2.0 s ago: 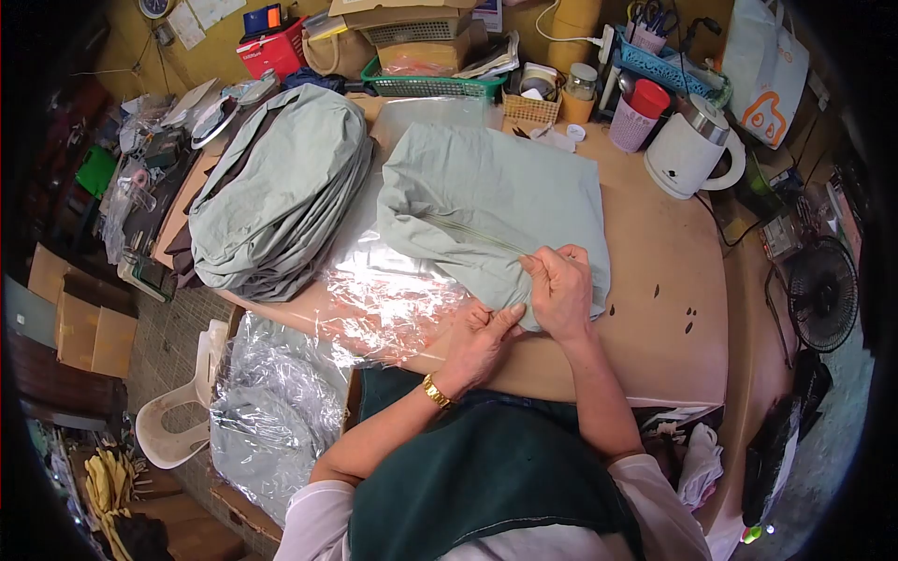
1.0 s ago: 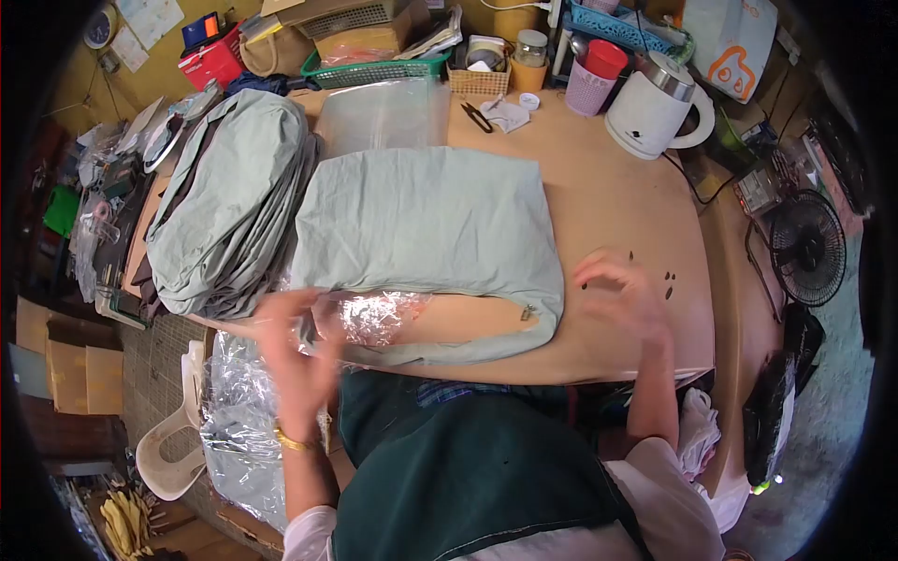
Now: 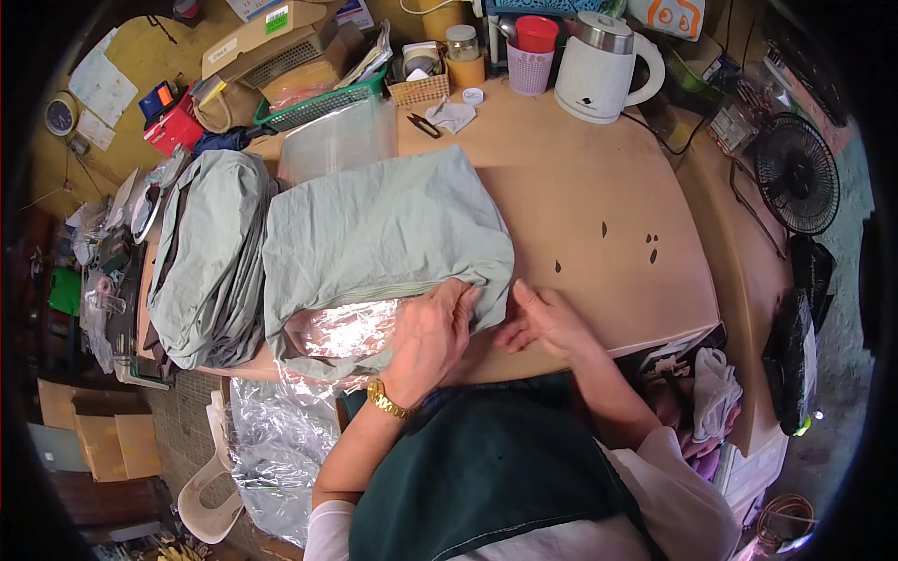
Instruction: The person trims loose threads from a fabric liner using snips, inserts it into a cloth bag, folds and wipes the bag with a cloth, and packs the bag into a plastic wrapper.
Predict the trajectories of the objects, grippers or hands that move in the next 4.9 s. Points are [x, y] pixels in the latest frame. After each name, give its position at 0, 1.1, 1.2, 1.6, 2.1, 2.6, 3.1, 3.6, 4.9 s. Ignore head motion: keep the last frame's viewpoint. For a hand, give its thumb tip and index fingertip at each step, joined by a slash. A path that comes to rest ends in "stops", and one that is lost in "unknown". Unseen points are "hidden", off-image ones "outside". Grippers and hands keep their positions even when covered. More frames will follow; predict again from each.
pale green cloth shoulder bag: [386, 236] [384, 230] [394, 225] [393, 220] [370, 227] [396, 219] [392, 233] [504, 241] [450, 272]
left hand: [473, 292]/[464, 296] [476, 288]/[444, 271] [457, 325]/[424, 305] [453, 317]/[421, 315] [457, 283]/[420, 264] [424, 334]/[401, 343] [436, 302]/[420, 312] [473, 360]/[438, 329] [324, 233]/[325, 253]
right hand: [510, 288]/[502, 311] [476, 286]/[459, 266] [488, 264]/[477, 248] [464, 248]/[468, 232] [474, 272]/[450, 282] [494, 219]/[490, 209] [479, 271]/[475, 269] [543, 241]/[550, 237] [522, 182]/[531, 193]

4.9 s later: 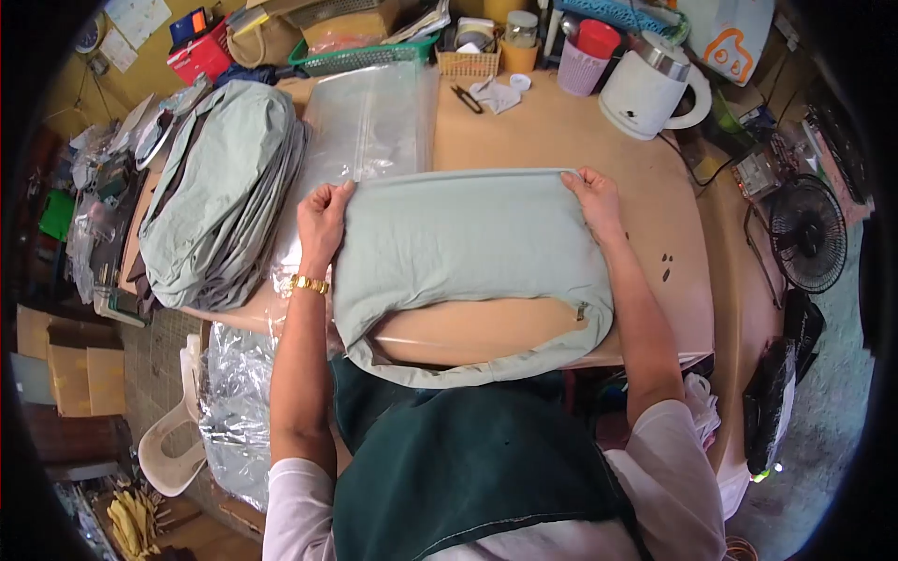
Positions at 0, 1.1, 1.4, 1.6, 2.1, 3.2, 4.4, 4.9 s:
pale green cloth shoulder bag: [470, 250] [464, 226] [463, 228] [464, 256] [461, 253] [443, 251] [447, 254] [469, 254]
left hand: [349, 184]/[345, 205] [338, 306]/[323, 287] [344, 293]/[344, 272] [338, 267]/[333, 269] [342, 264]/[343, 266] [314, 245]/[314, 250] [348, 276]/[320, 252] [452, 305]/[461, 255]
right hand: [560, 176]/[566, 188] [583, 289]/[586, 281] [588, 253]/[590, 249] [587, 239]/[587, 236] [559, 253]/[577, 244] [584, 211]/[591, 214] [561, 243]/[590, 207] [541, 263]/[572, 214]

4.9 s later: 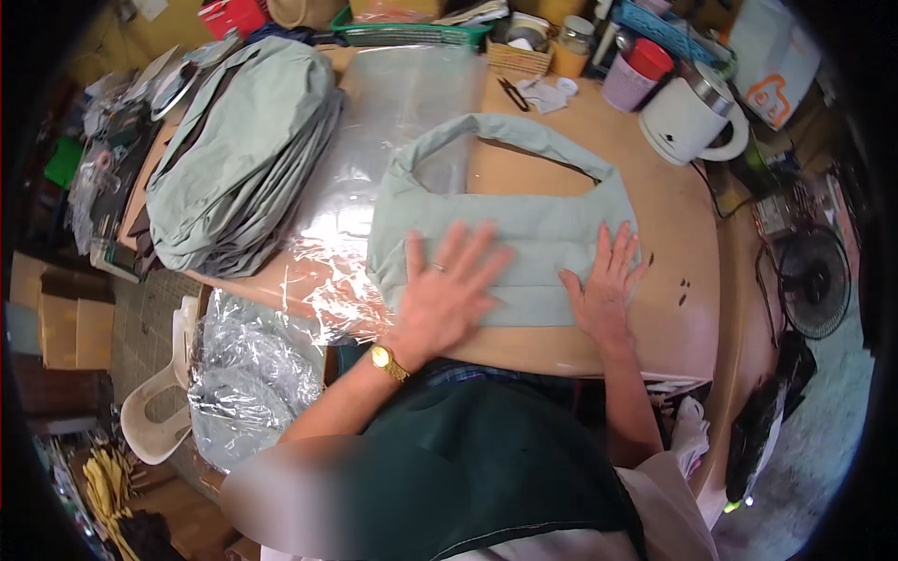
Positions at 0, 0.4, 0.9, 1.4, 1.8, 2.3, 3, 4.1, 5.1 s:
pale green cloth shoulder bag: [505, 252] [529, 247] [523, 244] [511, 237] [512, 237] [507, 236] [505, 242] [509, 250] [500, 274]
left hand: [482, 302]/[500, 254] [447, 264]/[429, 199] [406, 290]/[413, 285] [419, 289]/[397, 265] [411, 289]/[387, 264] [405, 288]/[382, 262] [400, 300]/[400, 284] [476, 246]/[457, 195] [527, 301]/[527, 248]
right hand: [571, 272]/[609, 228] [638, 247]/[647, 227] [616, 306]/[622, 306] [600, 275]/[613, 282] [618, 280]/[625, 290] [604, 296]/[619, 286] [602, 293]/[603, 290] [538, 283]/[569, 229] [550, 201]/[551, 200]

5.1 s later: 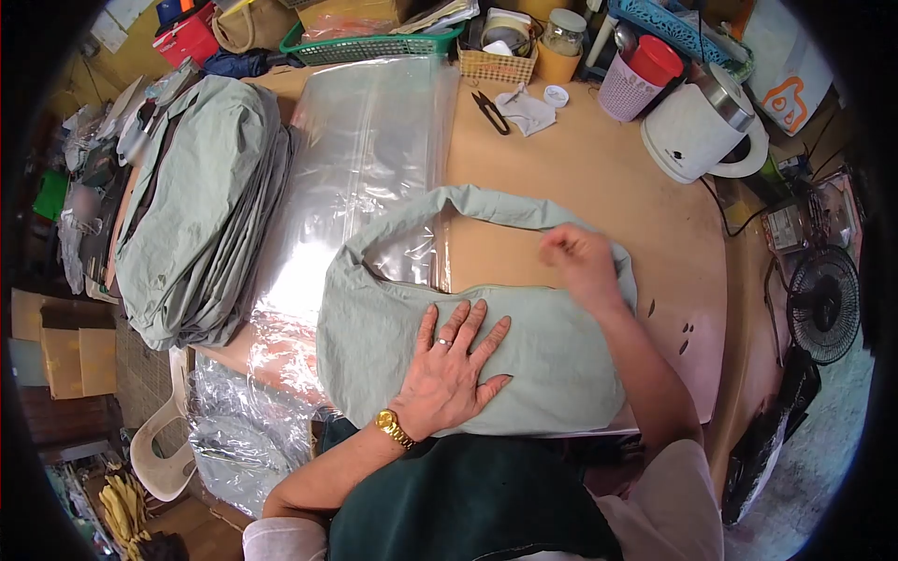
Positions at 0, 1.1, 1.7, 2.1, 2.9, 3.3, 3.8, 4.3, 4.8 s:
pale green cloth shoulder bag: [474, 348] [477, 332] [478, 341] [478, 346] [473, 332] [471, 323] [450, 315] [461, 330] [477, 340]
left hand: [505, 378]/[504, 320] [501, 379]/[495, 326] [485, 347]/[466, 284] [466, 371]/[464, 320] [458, 362]/[422, 299] [354, 431]/[361, 406] [417, 378]/[402, 322] [337, 240]/[328, 210] [414, 352]/[395, 298]
right hand: [535, 255]/[535, 252] [334, 214]/[358, 219] [526, 291]/[524, 271] [518, 310]/[523, 301] [568, 352]/[591, 295] [596, 399]/[600, 391] [521, 390]/[545, 342] [577, 259]/[588, 243] [610, 316]/[639, 287]

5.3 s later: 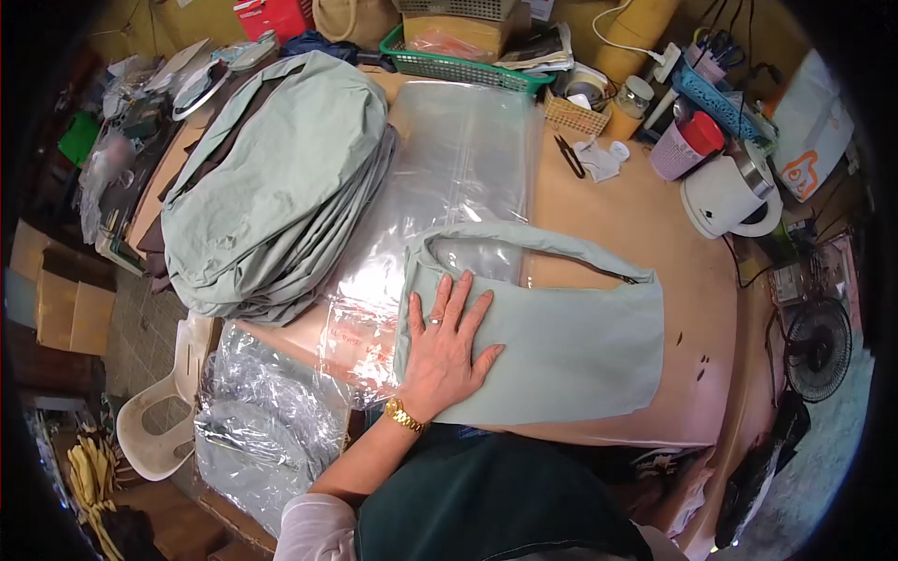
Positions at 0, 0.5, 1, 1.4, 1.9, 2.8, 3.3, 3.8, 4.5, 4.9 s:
left hand: [498, 348]/[487, 295] [498, 349]/[488, 296] [498, 350]/[487, 297] [497, 350]/[487, 298] [500, 351]/[495, 301] [498, 344]/[495, 300] [496, 344]/[495, 300] [497, 346]/[494, 301] [505, 363]/[506, 309] [465, 288]/[453, 247]
right hand: [709, 448]/[718, 462] [692, 447]/[704, 453] [687, 450]/[699, 463] [686, 448]/[698, 462] [718, 443]/[714, 438] [722, 439]/[711, 455] [719, 434]/[710, 454] [720, 433]/[713, 449] [642, 373]/[658, 361] [637, 308]/[659, 280]

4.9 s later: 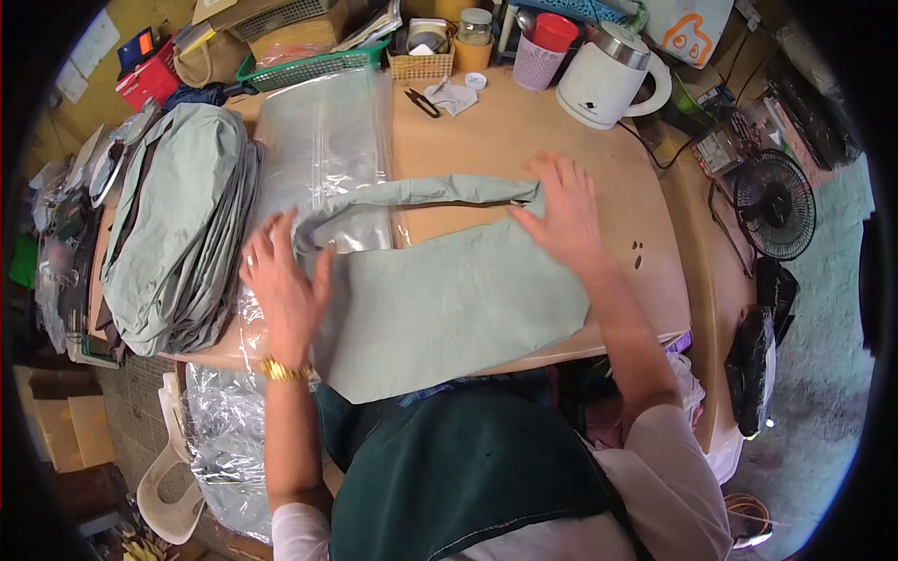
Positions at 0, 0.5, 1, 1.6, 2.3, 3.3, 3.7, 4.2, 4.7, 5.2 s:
pale green cloth shoulder bag: [446, 297] [443, 294] [441, 301] [442, 296] [443, 293] [470, 273] stops
left hand: [322, 248]/[295, 216] [315, 236]/[296, 207] [439, 316]/[408, 259] [516, 178]/[525, 173] [534, 239]/[546, 218] [460, 336]/[439, 277] [458, 334]/[429, 286] [456, 335]/[429, 278] unknown
right hand: [513, 210]/[523, 173] [534, 192]/[535, 170] [486, 297]/[503, 240] [500, 309]/[513, 251] [500, 311]/[520, 250] [493, 293]/[476, 251] [359, 305]/[341, 256] [352, 362]/[334, 305] [370, 415]/[348, 368] [367, 421]/[345, 367]

